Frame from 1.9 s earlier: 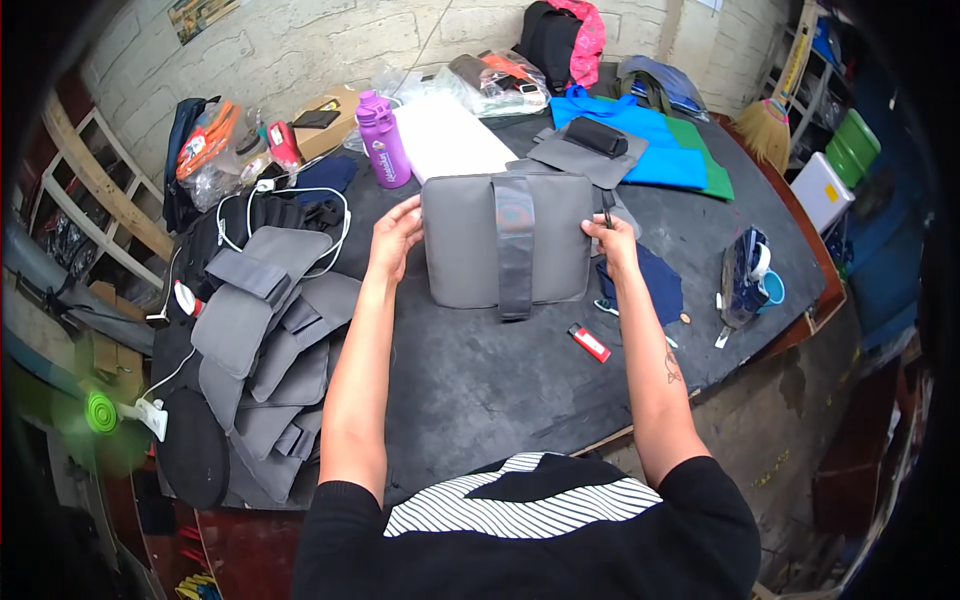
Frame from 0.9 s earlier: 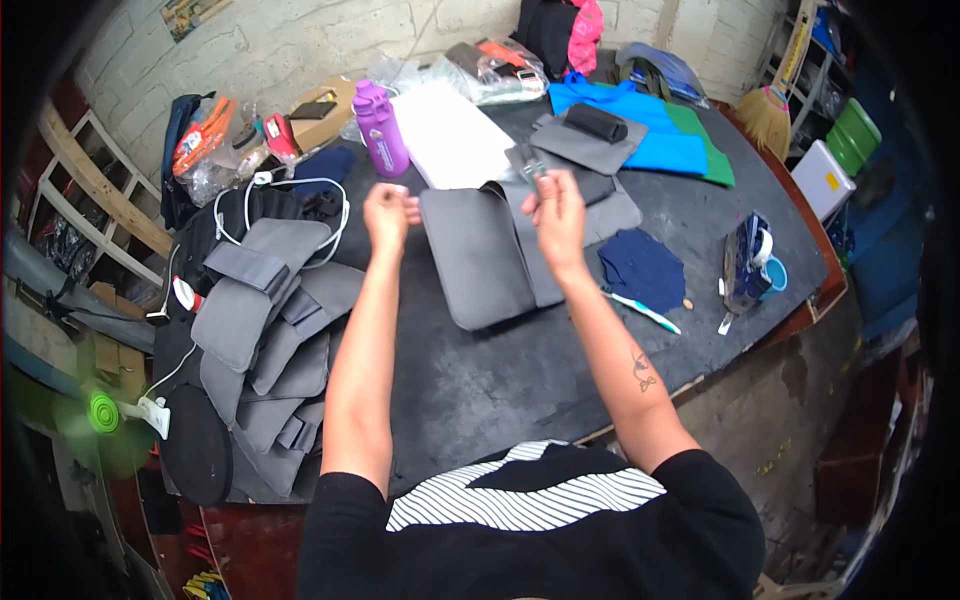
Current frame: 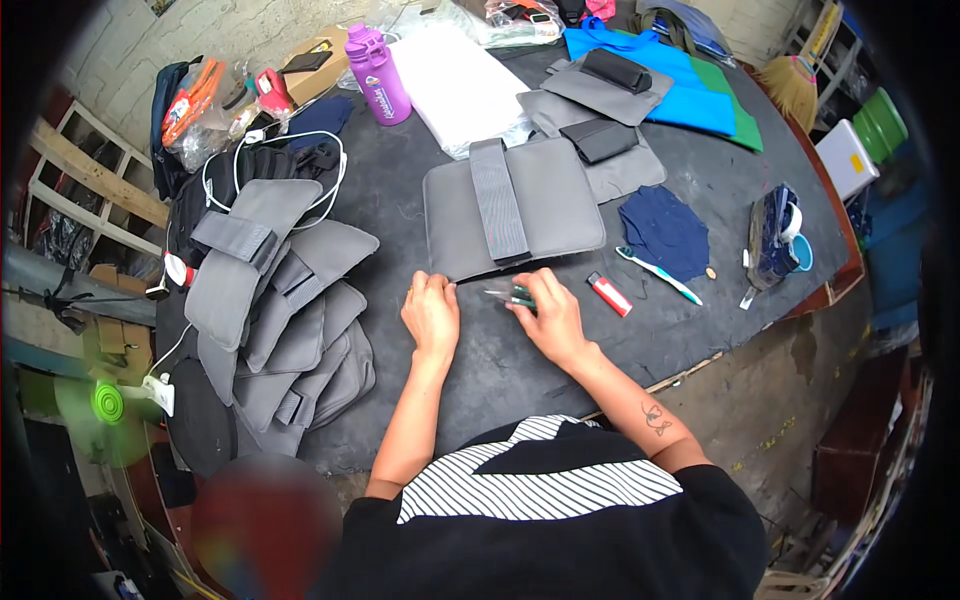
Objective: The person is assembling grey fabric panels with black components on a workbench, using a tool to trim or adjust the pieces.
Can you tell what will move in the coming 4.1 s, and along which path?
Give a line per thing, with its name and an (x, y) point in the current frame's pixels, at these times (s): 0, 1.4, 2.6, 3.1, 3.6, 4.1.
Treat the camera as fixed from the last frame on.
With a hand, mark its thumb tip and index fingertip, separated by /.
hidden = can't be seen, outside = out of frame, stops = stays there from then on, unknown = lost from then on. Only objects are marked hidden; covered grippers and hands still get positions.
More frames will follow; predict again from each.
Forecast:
grey fabric panel with strap and black pouch: (511, 208) (521, 212) (484, 189) (493, 211) (483, 211) (483, 211)
green-handled thread snips: (511, 297) (544, 245) (553, 277) (524, 244) (748, 308) (497, 244)
left hand: (453, 286)/(441, 289) (443, 209)/(445, 197) (431, 220)/(425, 195) (439, 224)/(444, 200) (403, 273)/(399, 256) (403, 281)/(407, 279)
right hand: (515, 304)/(520, 282) (550, 260)/(545, 221) (537, 280)/(535, 282) (502, 240)/(505, 247) (730, 323)/(750, 316) (501, 255)/(489, 225)

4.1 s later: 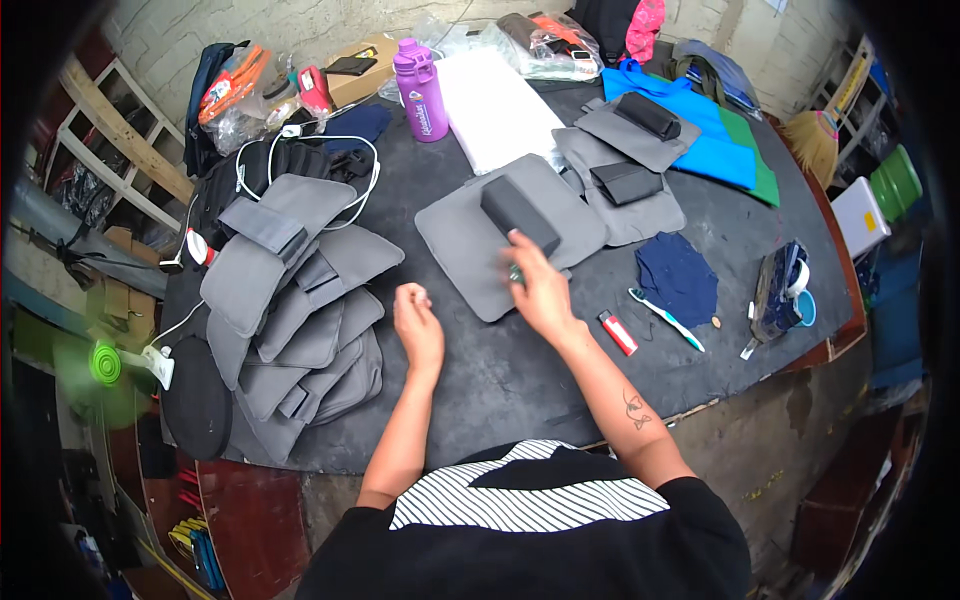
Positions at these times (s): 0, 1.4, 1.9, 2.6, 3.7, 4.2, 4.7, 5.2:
grey fabric panel with strap and black pouch: (509, 234) (513, 239) (514, 240) (514, 240) (514, 240) (517, 239) (491, 279) (495, 275)
green-handled thread snips: (514, 273) (474, 289) (454, 272) (496, 269) (508, 277) (605, 260) (590, 286) (553, 305)
left hand: (419, 296)/(423, 295) (439, 300)/(442, 298) (433, 300)/(435, 294) (456, 298)/(455, 287) (457, 287)/(455, 290) (492, 214)/(488, 202) (490, 223)/(483, 214) (512, 346)/(503, 333)
right hand: (518, 284)/(509, 254) (479, 301)/(481, 281) (463, 279)/(461, 267) (495, 278)/(495, 258) (502, 290)/(506, 269) (594, 256)/(593, 255) (574, 293)/(583, 282) (535, 317)/(557, 302)

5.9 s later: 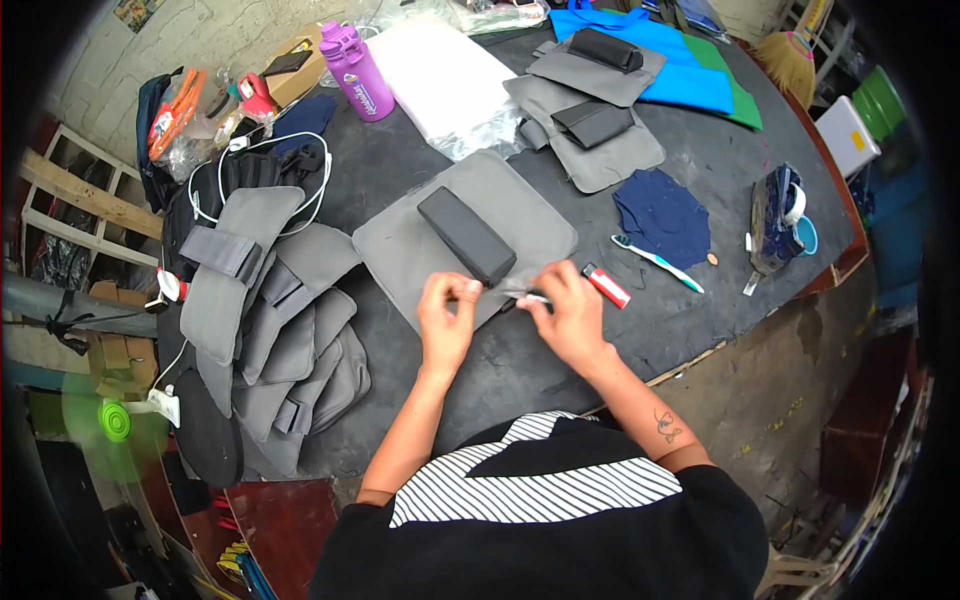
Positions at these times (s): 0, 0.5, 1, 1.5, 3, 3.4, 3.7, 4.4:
grey fabric panel with strap and black pouch: (465, 244) (466, 239) (465, 239) (462, 238) (459, 237) (459, 237) (461, 219) (439, 176)
green-handled thread snips: (528, 297) (587, 243) (585, 227) (573, 224) (605, 233) (607, 241) (614, 245) (579, 221)
left hand: (474, 286)/(468, 289) (459, 238)/(438, 206) (436, 210)/(407, 184) (431, 181)/(434, 179) (585, 293)/(561, 293) (403, 183)/(395, 166) (446, 171)/(439, 140) (452, 147)/(410, 106)
right hand: (525, 305)/(538, 290) (571, 241)/(578, 234) (569, 226)/(579, 216) (557, 245)/(560, 235) (588, 232)/(595, 232) (590, 236)/(597, 245) (600, 242)/(605, 247) (571, 231)/(587, 214)

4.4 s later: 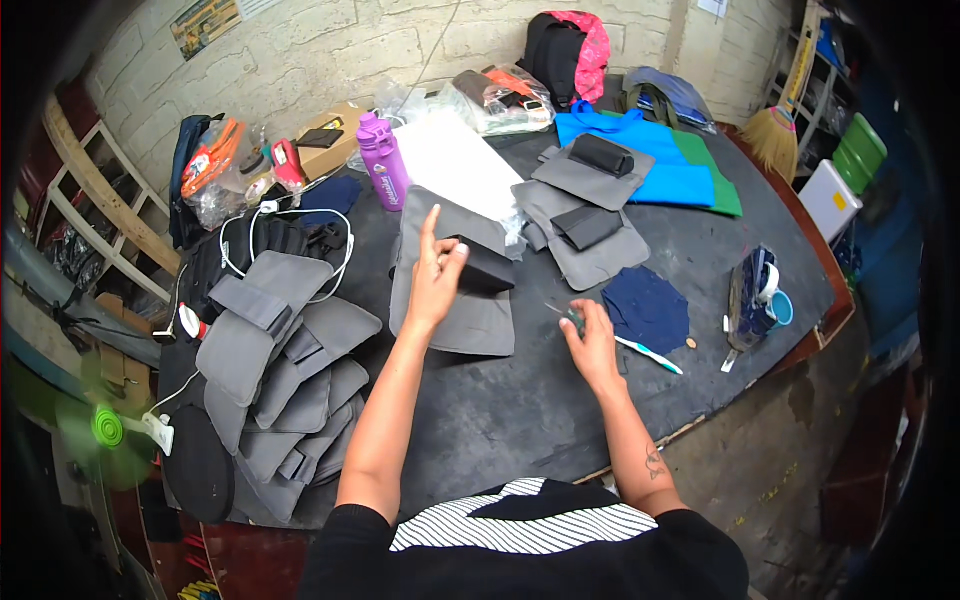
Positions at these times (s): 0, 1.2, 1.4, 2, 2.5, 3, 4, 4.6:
grey fabric panel with strap and black pouch: (454, 273) (513, 280) (504, 286) (493, 280) (474, 265) (485, 259) (382, 260) (378, 270)
green-handled thread snips: (569, 316) (602, 333) stops
red lighter: hidden (554, 320) (555, 323) (549, 321) (551, 321) (554, 318) (641, 342) (678, 335)
left hand: (466, 248)/(432, 208) (521, 307)/(507, 261) (519, 289)/(516, 262) (493, 298)/(512, 261) (507, 315)/(497, 269) (530, 319)/(524, 279) (360, 196)/(358, 159) (563, 242)/(558, 257)
right hand: (562, 325)/(577, 310) (540, 315)/(557, 314) (536, 313)/(549, 314) (530, 307)/(536, 311) (534, 307)/(549, 306) (535, 311)/(556, 305) (617, 332)/(634, 334) (593, 362)/(601, 343)

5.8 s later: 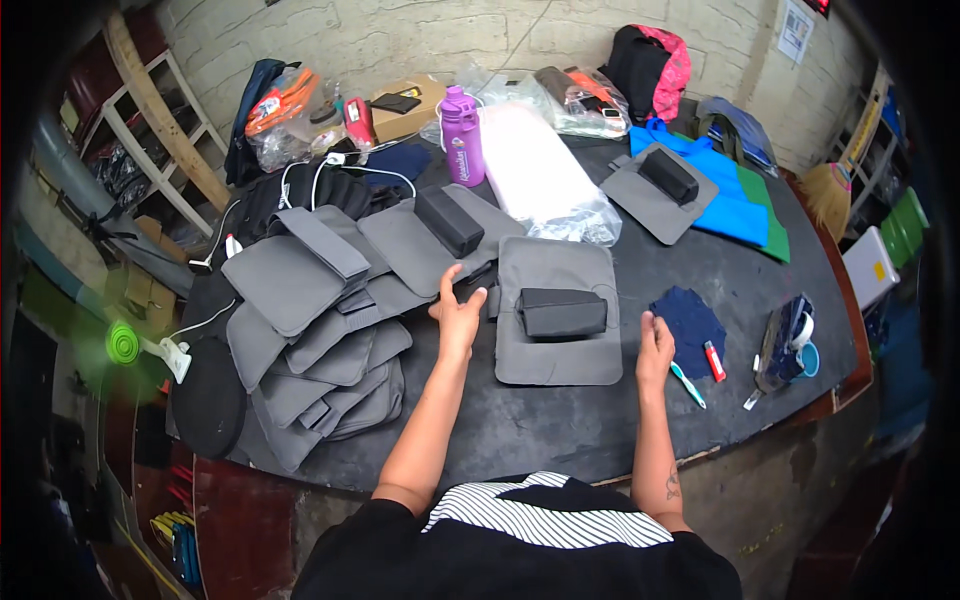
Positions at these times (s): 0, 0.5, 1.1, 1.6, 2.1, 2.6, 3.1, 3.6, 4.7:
grey fabric panel with strap and black pouch: (438, 235) (435, 224) (391, 95) (301, 251) (311, 257) (243, 244) (257, 257) stops
grey fabric panel with strap and black pouch: (559, 310) (559, 310) (559, 310) (559, 310) (559, 310) (559, 310) (559, 310) (606, 317) (568, 343)
green-handled thread snips: (650, 316) (525, 246) (477, 101) (365, 294) (527, 312) (670, 343) (669, 356) (678, 329) (638, 325)
left hand: (483, 291)/(454, 266) (520, 268)/(507, 231) (299, 309)/(288, 293) (245, 313)/(231, 300) (358, 231)/(350, 193) (237, 287)/(252, 232) (338, 273)/(337, 244) (561, 322)/(537, 320) (518, 335)/(541, 324)
right hand: (637, 316)/(646, 327) (515, 238)/(523, 226) (488, 55)/(493, 72) (347, 256)/(345, 264) (500, 322)/(498, 326) (646, 344)/(645, 346) (650, 355)/(655, 356) (642, 336)/(651, 319) (614, 331)/(614, 314)

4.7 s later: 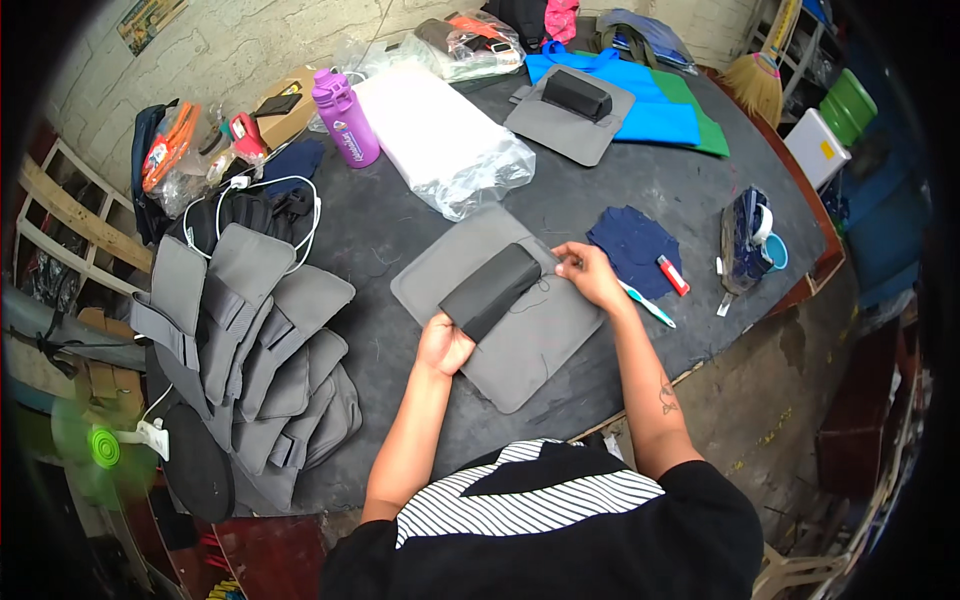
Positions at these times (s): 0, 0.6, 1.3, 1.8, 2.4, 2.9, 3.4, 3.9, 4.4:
grey fabric panel with strap and black pouch: (501, 304) (496, 273) (507, 285) (519, 303) (520, 303) (516, 303) (505, 268) (503, 306) (497, 322)
green-handled thread snips: (578, 262) (596, 254) hidden hidden hidden hidden hidden hidden hidden
left hand: (455, 305)/(476, 286) (461, 303)/(452, 276) (444, 301)/(430, 271) (448, 308)/(452, 272) (484, 302)/(469, 260) (491, 292)/(472, 245) (469, 288)/(450, 236) (484, 326)/(468, 291) (473, 348)/(465, 332)
right hand: (557, 271)/(553, 253) (565, 258)/(567, 244) (556, 284)/(551, 241) (531, 301)/(539, 256) (562, 308)/(557, 262) (559, 314)/(559, 270) (572, 296)/(573, 252) (554, 314)/(559, 278) (552, 344)/(546, 324)

